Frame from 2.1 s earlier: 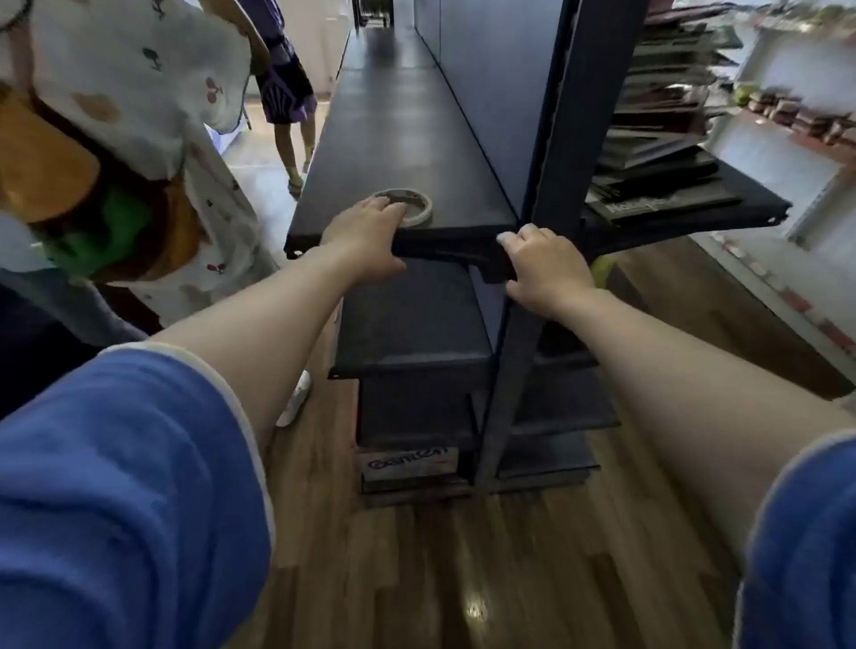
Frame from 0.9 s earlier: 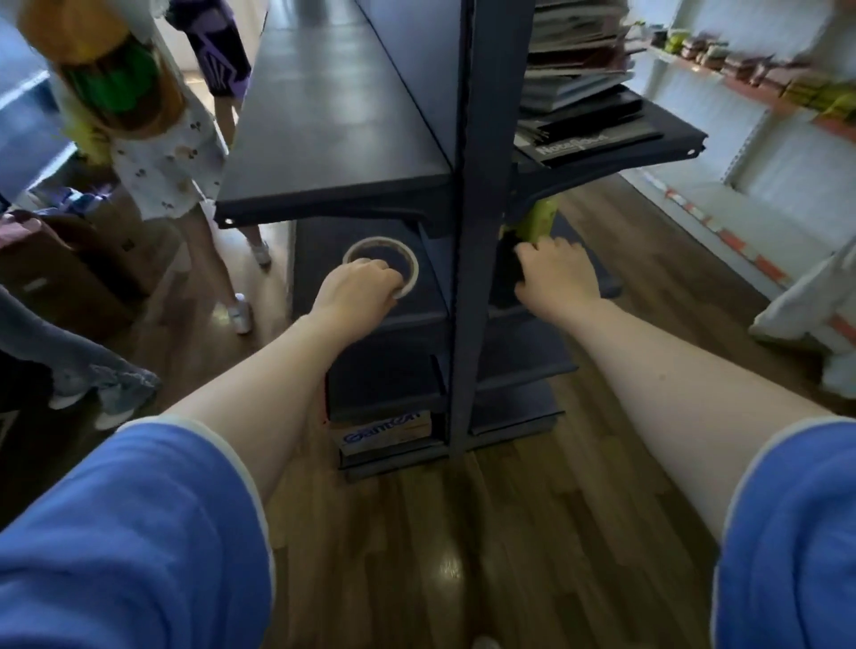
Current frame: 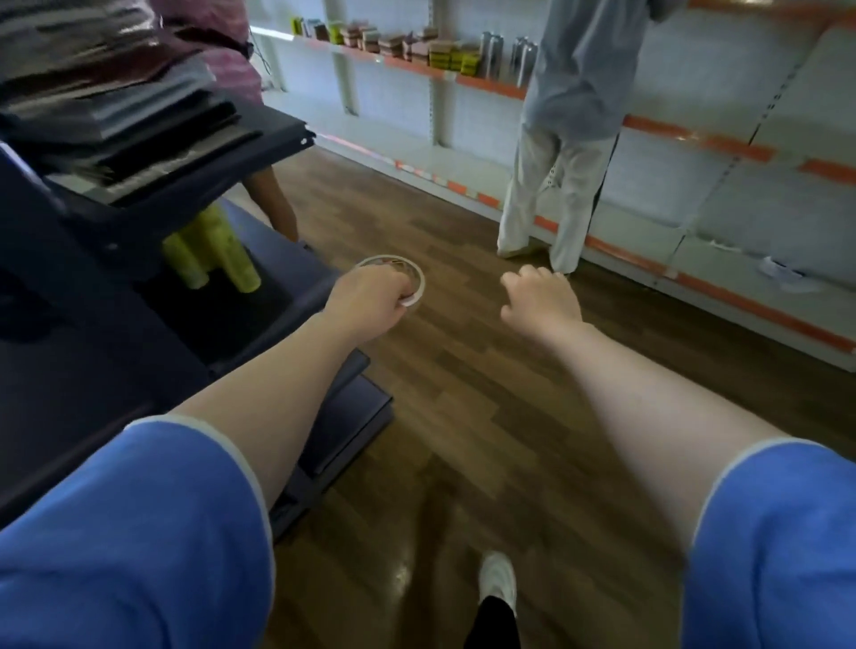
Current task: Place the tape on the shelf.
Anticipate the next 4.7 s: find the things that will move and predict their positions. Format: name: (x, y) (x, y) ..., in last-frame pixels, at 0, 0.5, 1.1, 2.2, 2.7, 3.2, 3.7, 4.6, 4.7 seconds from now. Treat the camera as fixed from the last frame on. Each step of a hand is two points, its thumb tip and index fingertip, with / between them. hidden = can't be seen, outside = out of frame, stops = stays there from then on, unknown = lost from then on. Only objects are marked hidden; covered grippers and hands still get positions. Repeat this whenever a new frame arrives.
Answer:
white tape roll: (391, 281) (465, 178) (448, 119) (394, 29) (327, 16) (283, 1) outside outside outside
left hand: (399, 296)/(396, 306) (465, 189)/(466, 195) (445, 128)/(446, 130) (394, 34)/(394, 35) (331, 21)/(329, 23) (287, 6)/(284, 8) outside outside outside
right hand: (503, 299)/(503, 285) (539, 194)/(541, 175) (501, 122)/(502, 119) (432, 31)/(429, 31) (367, 18)/(365, 18) (319, 7)/(317, 8) outside outside outside

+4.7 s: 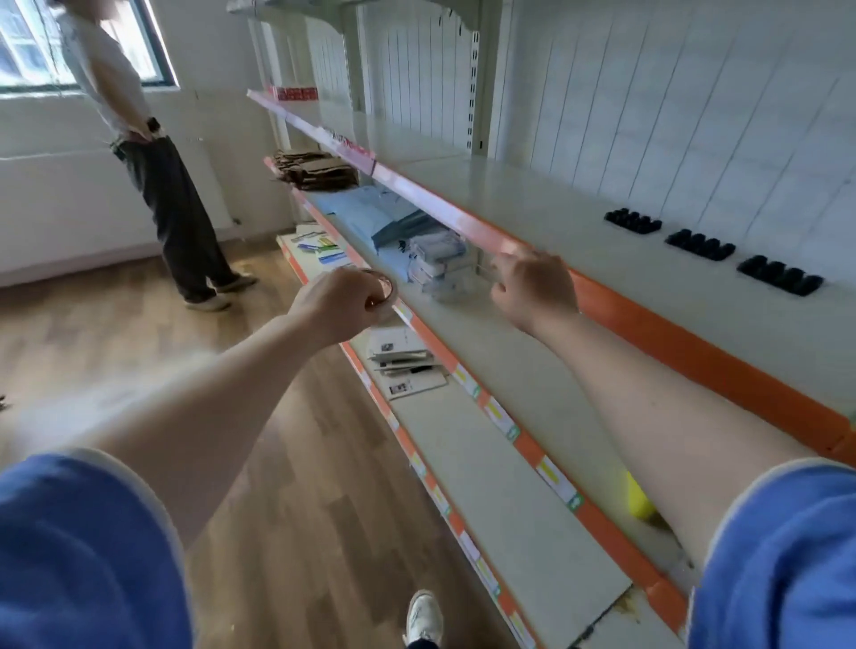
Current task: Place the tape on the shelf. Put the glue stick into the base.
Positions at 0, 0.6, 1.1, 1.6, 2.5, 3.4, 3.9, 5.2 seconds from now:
white tape roll: (373, 289) (441, 166) (457, 151) (471, 156) (479, 158) stops
left hand: (383, 301)/(366, 307) (445, 176)/(436, 178) (450, 160)/(451, 159) (466, 162)/(460, 162) (465, 159)/(475, 162) (483, 169)/(495, 155) (529, 194)/(550, 179) outside
right hand: (505, 278)/(503, 263) (531, 191)/(535, 187) (510, 170)/(520, 170) (510, 174)/(519, 175) (519, 175)/(527, 179) (552, 205)/(573, 208) (609, 260)/(636, 269) unknown

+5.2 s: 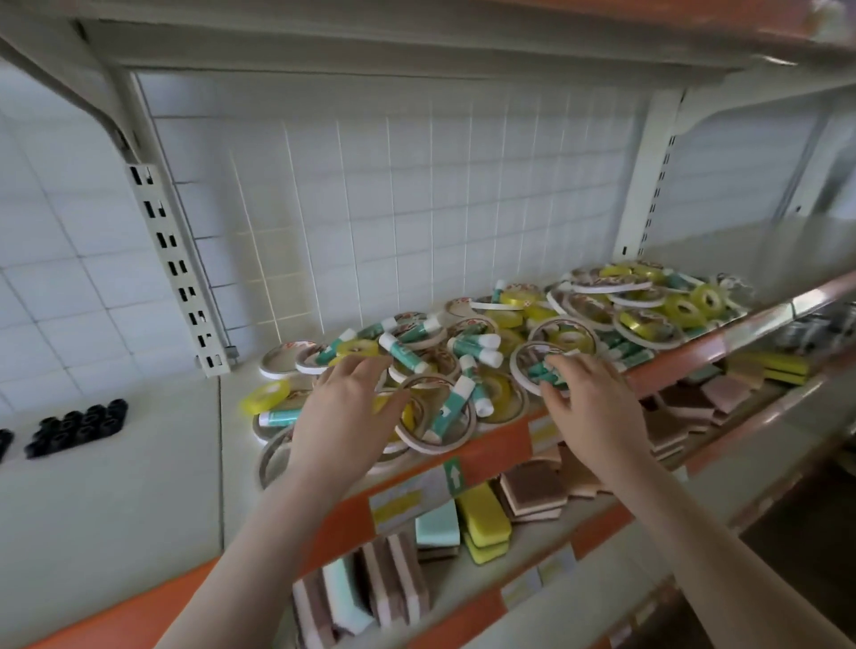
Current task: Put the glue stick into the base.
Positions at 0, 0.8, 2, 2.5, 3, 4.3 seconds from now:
green and white glue stick: (479, 341) (479, 341) (488, 324) (424, 340) (67, 491) outside
green and white glue stick: (451, 408) (451, 408) (427, 392) (309, 416) outside outside
left hand: (405, 384)/(390, 351) (478, 377)/(471, 354) (437, 371)/(438, 362) (321, 392)/(310, 373) outside outside
right hand: (547, 388)/(555, 367) (537, 349)/(532, 334) (497, 320)/(493, 306) (425, 324)/(413, 305) (43, 462)/(23, 436) outside

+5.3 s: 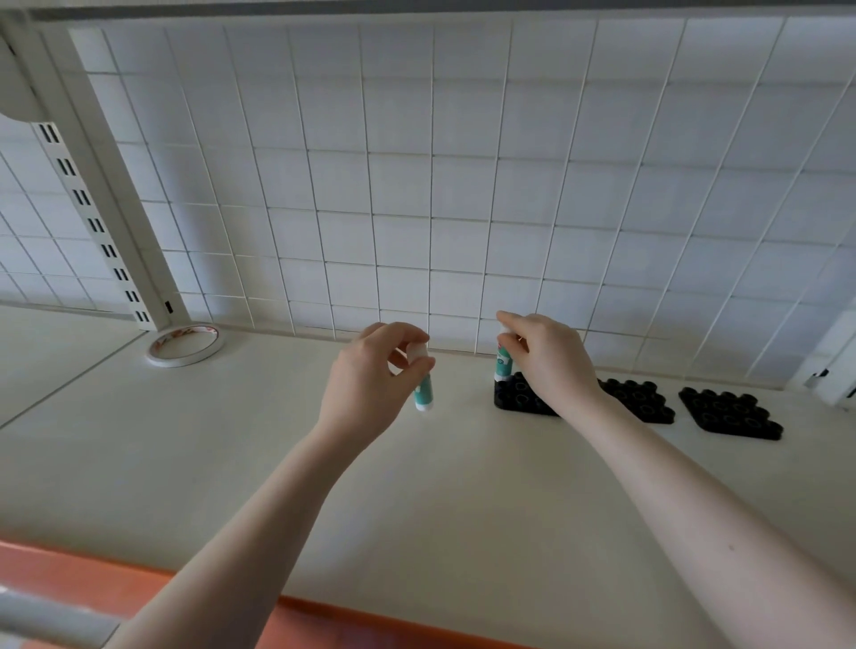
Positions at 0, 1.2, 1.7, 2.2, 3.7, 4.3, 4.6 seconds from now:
green and white glue stick: (421, 379) (530, 351) stops
left hand: (427, 357)/(426, 341) (547, 331)/(550, 319) (538, 340)/(539, 328) (539, 336)/(536, 320) (829, 586)/(761, 481) outside outside
right hand: (506, 331)/(498, 317) (649, 372)/(644, 381) (640, 371)/(638, 372) (646, 374)/(645, 374) outside outside outside

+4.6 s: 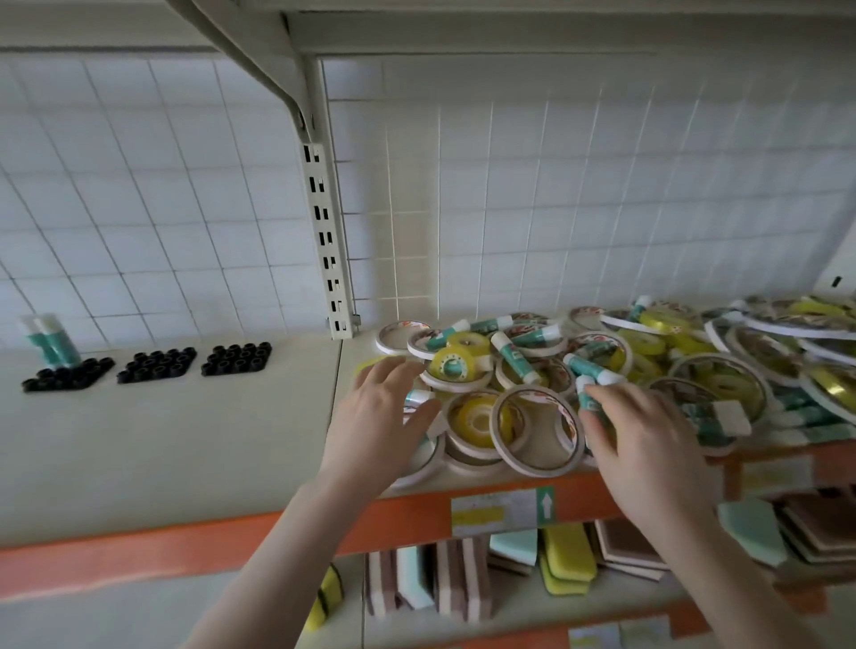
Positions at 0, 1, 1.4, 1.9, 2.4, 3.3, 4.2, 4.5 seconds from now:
green and white glue stick: (590, 369) (588, 362) (571, 337) (417, 362) (128, 405) (79, 333) (70, 339) (61, 340)
green and white glue stick: (431, 427) (420, 425) (415, 424) (274, 424) outside outside outside outside
left hand: (437, 392)/(425, 351) (439, 429)/(453, 396) (429, 403)/(433, 393) (279, 401)/(283, 382) outside outside outside outside
right hand: (588, 414)/(595, 390) (615, 378)/(611, 356) (597, 338)/(587, 318) (428, 336)/(432, 331) (116, 379)/(129, 372) (64, 309)/(74, 308) (63, 314)/(70, 324) (69, 322)/(61, 326)

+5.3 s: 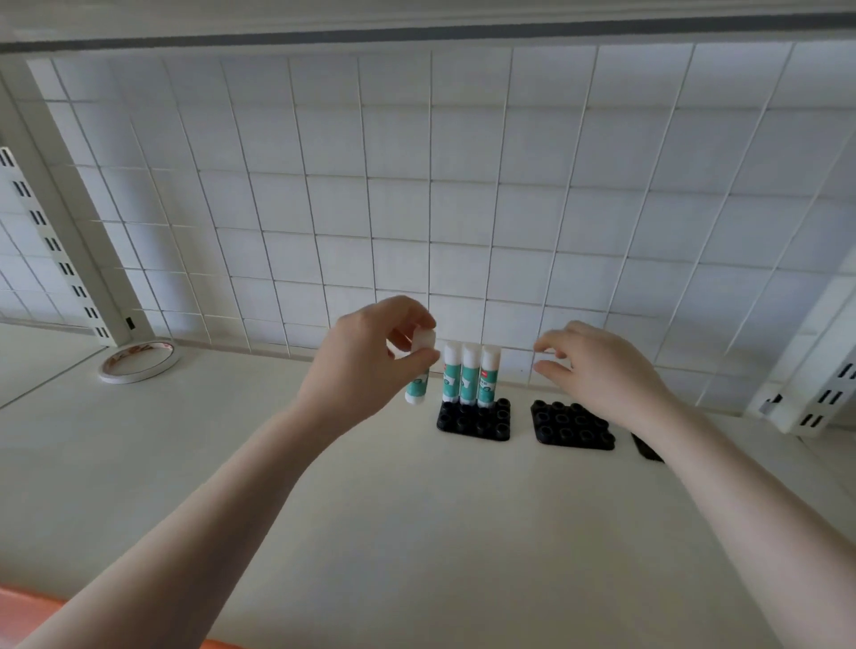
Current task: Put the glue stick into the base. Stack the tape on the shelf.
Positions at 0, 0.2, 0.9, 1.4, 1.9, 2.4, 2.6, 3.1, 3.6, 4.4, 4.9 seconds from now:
green and white glue stick: (419, 367) (481, 340) (519, 373) (506, 381) stops
left hand: (427, 345)/(432, 334) (495, 325)/(499, 309) (531, 360)/(530, 346) (515, 371)/(515, 351) (520, 372)/(519, 323) (601, 493)/(547, 395) (651, 561)/(609, 454) outside outside outside outside
right hand: (533, 352)/(528, 334) (578, 396)/(575, 386) (607, 418)/(598, 404) (604, 418)/(599, 404) (629, 406)/(628, 390) (826, 505)/(830, 460) outside outside outside outside outside

